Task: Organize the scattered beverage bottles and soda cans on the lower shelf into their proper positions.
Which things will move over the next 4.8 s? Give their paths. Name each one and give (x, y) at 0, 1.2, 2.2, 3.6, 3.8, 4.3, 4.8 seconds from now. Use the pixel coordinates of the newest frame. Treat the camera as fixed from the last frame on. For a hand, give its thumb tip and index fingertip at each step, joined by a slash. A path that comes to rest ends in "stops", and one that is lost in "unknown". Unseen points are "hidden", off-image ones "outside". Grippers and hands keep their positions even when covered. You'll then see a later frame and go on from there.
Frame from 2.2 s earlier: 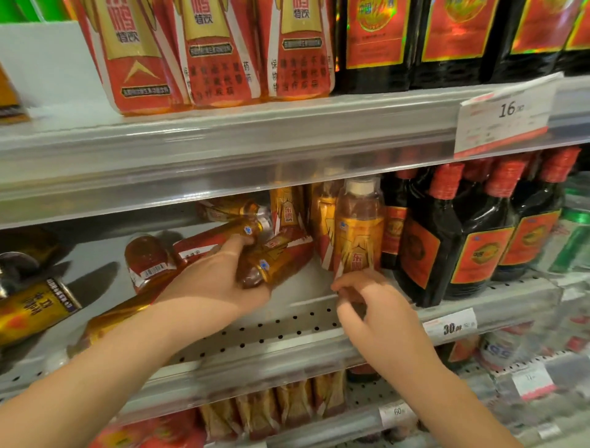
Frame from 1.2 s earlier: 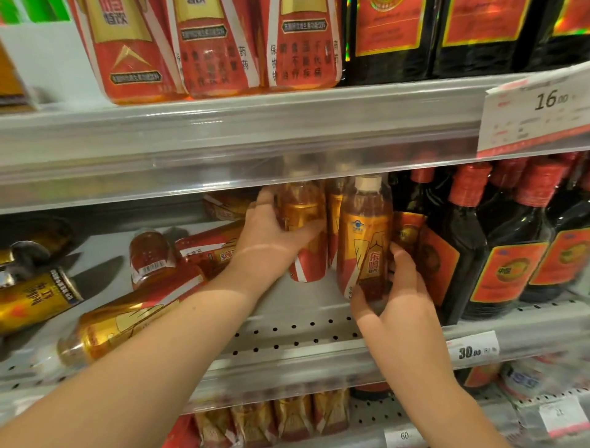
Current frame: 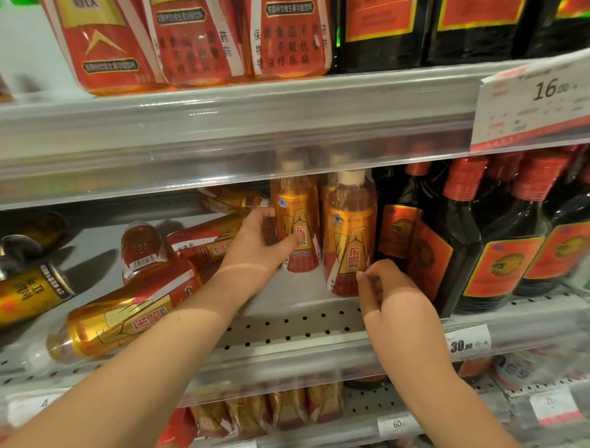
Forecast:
gold and red drink bottle: (297, 220) (271, 217) stops
gold and red drink bottle: (124, 314) (131, 289) (293, 243) stops
gold and red drink bottle: (143, 251) (143, 251) (143, 251) (150, 264) (144, 265) (133, 273) (76, 244)
gold and red drink bottle: (205, 240) (205, 240) (205, 240) (178, 274) (164, 281) (151, 278) (104, 244)
left hand: (304, 235)/(284, 212) (95, 313)/(101, 241) (294, 262)/(276, 230) (148, 234)/(142, 253) (154, 238)/(154, 264) (147, 252)/(144, 257) (103, 259)/(77, 232)
right hand: (360, 276)/(365, 284) (168, 319)/(193, 255) (281, 323)/(289, 324) (197, 289)/(181, 242) (199, 276)/(167, 260) (152, 263)/(186, 259) (108, 276)/(153, 223)

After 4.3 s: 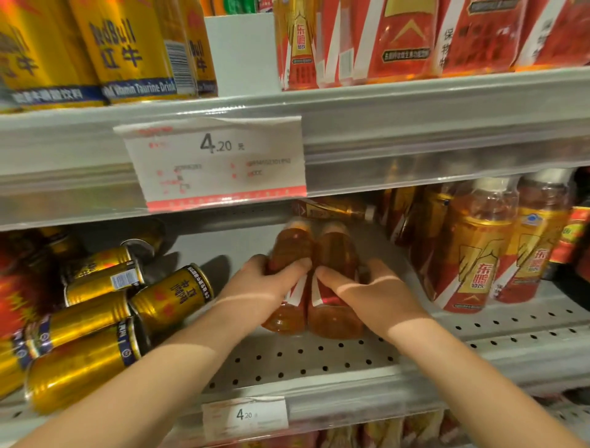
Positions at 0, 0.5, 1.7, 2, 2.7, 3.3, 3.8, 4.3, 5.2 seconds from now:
gold and red drink bottle: (289, 275) (232, 245) (233, 250) stops
gold and red drink bottle: (334, 279) (278, 244) (292, 240) (292, 240) (292, 240) (292, 240) (292, 240) (292, 240) (278, 257)
gold and red drink bottle: (334, 209) (334, 209) (338, 212) (337, 215) (375, 219) (369, 207) (379, 207) (381, 226) (381, 226)
left hand: (309, 253)/(288, 260) (253, 261)/(226, 234) (344, 226)/(346, 189) (349, 224)/(349, 194) (385, 209)/(365, 192) (385, 216)/(353, 207) (396, 234)/(369, 206) (396, 293)/(377, 264) (249, 322)/(259, 315)
right hand: (318, 265)/(338, 262) (260, 278)/(298, 225) unknown

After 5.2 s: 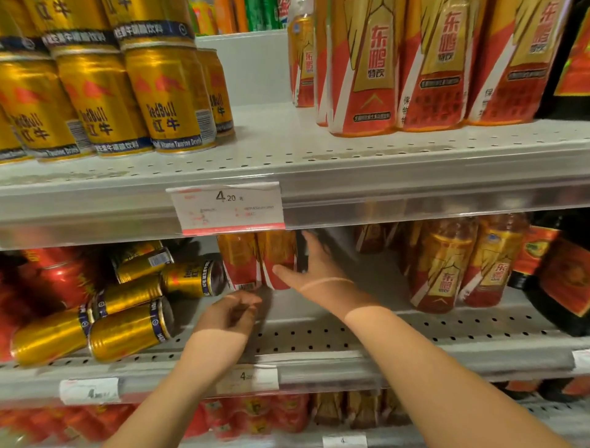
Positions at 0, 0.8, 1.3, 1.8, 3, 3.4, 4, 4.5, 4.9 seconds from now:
gold and red drink bottle: (240, 259) (240, 259) (240, 259) (240, 259) (378, 263) (398, 259) stops
gold and red drink bottle: (278, 257) (299, 264) (370, 250) (369, 244) stops
left hand: (254, 307)/(262, 302) (302, 293)/(284, 261) (380, 265)/(358, 241) (292, 269)/(280, 262) (394, 282)/(359, 246) (403, 279)/(382, 239) (339, 283)/(339, 271) (266, 282)/(265, 276) (253, 246)/(248, 236)
right hand: (271, 267)/(299, 227) (287, 304)/(301, 271) (381, 309)/(377, 295) (384, 312)/(378, 307) (445, 329)/(465, 335) (437, 328)/(420, 318) (367, 314)/(360, 285) (306, 300)/(319, 266) (283, 263)/(292, 235)

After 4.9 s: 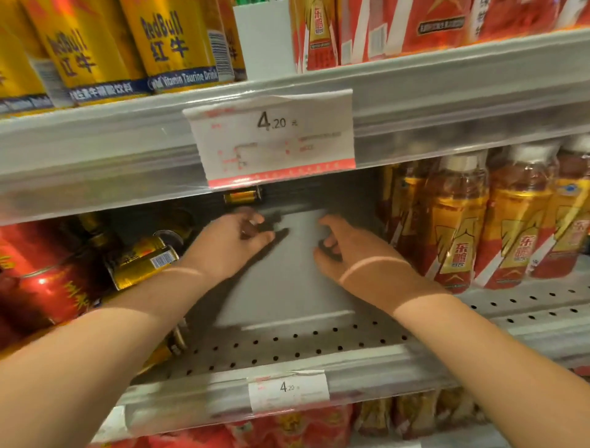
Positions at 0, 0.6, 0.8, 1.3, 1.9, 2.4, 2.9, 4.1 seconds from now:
gold Red Bull can: (242, 195) (244, 202) (246, 199) (275, 217) (300, 259) (290, 282) (285, 281) (251, 299)
left hand: (273, 233)/(264, 224) (241, 211)/(242, 179) (243, 211)/(245, 186) (270, 235)/(275, 220) (304, 273)/(272, 228) (259, 323)/(259, 296) (250, 325)/(246, 307) (173, 359)/(150, 301)
right hand: (312, 249)/(316, 216) (284, 227)/(293, 205) (287, 227)/(295, 197) (286, 232)/(289, 190) (296, 281)/(306, 239) (281, 306)/(315, 272) (277, 310)/(310, 278) (247, 335)/(291, 292)

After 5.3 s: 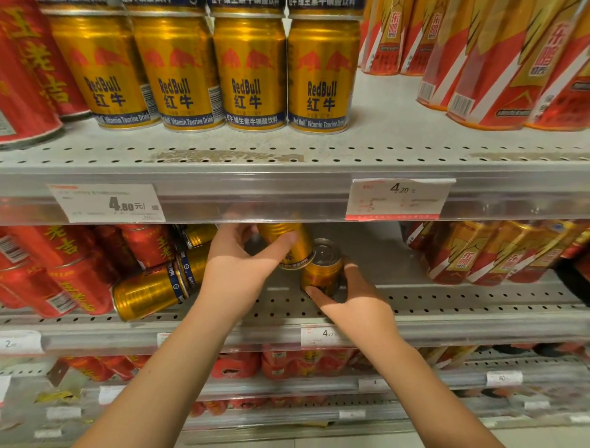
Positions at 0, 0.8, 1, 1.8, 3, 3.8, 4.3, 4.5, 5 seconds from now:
gold Red Bull can: (322, 268) (339, 271) (347, 266) (365, 249) stops
gold Red Bull can: (286, 242) (341, 238) (353, 233) (361, 224) stops
gold Red Bull can: (149, 291) (149, 291) (149, 291) (149, 291) (201, 270) (237, 263) (265, 233) (274, 230) (298, 223)
gold Red Bull can: (196, 265) (196, 265) (196, 265) (196, 265) (273, 258) (309, 259) (306, 255) stops
left hand: (296, 238)/(273, 209) (352, 249)/(332, 220) (363, 237)/(346, 212) (226, 290)/(216, 261) (220, 291)/(210, 254) (259, 271)/(236, 244) (278, 236)/(252, 219) unknown
right hand: (308, 287)/(334, 259) (328, 278)/(343, 258) (337, 274)/(351, 254) (316, 272)/(322, 264) (255, 270)/(281, 255) (291, 265)/(316, 233) (292, 264)/(315, 231) (292, 264)/(316, 230) (291, 260)/(312, 234)

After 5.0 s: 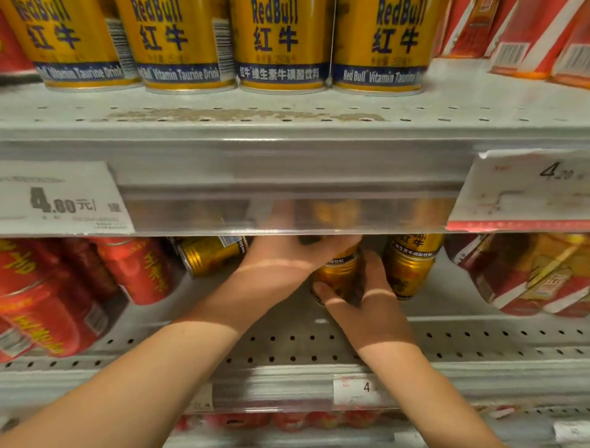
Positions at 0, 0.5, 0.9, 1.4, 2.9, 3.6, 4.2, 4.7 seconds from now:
gold Red Bull can: (336, 236) (348, 239) (350, 234) stops
gold Red Bull can: (212, 253) (212, 253) (212, 253) (228, 255) (204, 299) (201, 307) (203, 308) (195, 283)
gold Red Bull can: (198, 225) (198, 225) (198, 225) (198, 225) (189, 224) (259, 292) (277, 312) (245, 305)
left hand: (357, 237)/(336, 205) (338, 272)/(328, 238) (268, 265)/(266, 237) (232, 270)/(227, 232) (204, 319)/(189, 259) (203, 338)/(197, 283) (212, 340)/(210, 277) (207, 305)/(198, 271)
right hand: (316, 283)/(344, 249) (330, 289)/(365, 252) (297, 323)/(296, 294) (263, 320)/(263, 287) (176, 252)/(186, 211) (231, 304)/(260, 257) (249, 323)/(272, 283) (229, 323)/(220, 257)

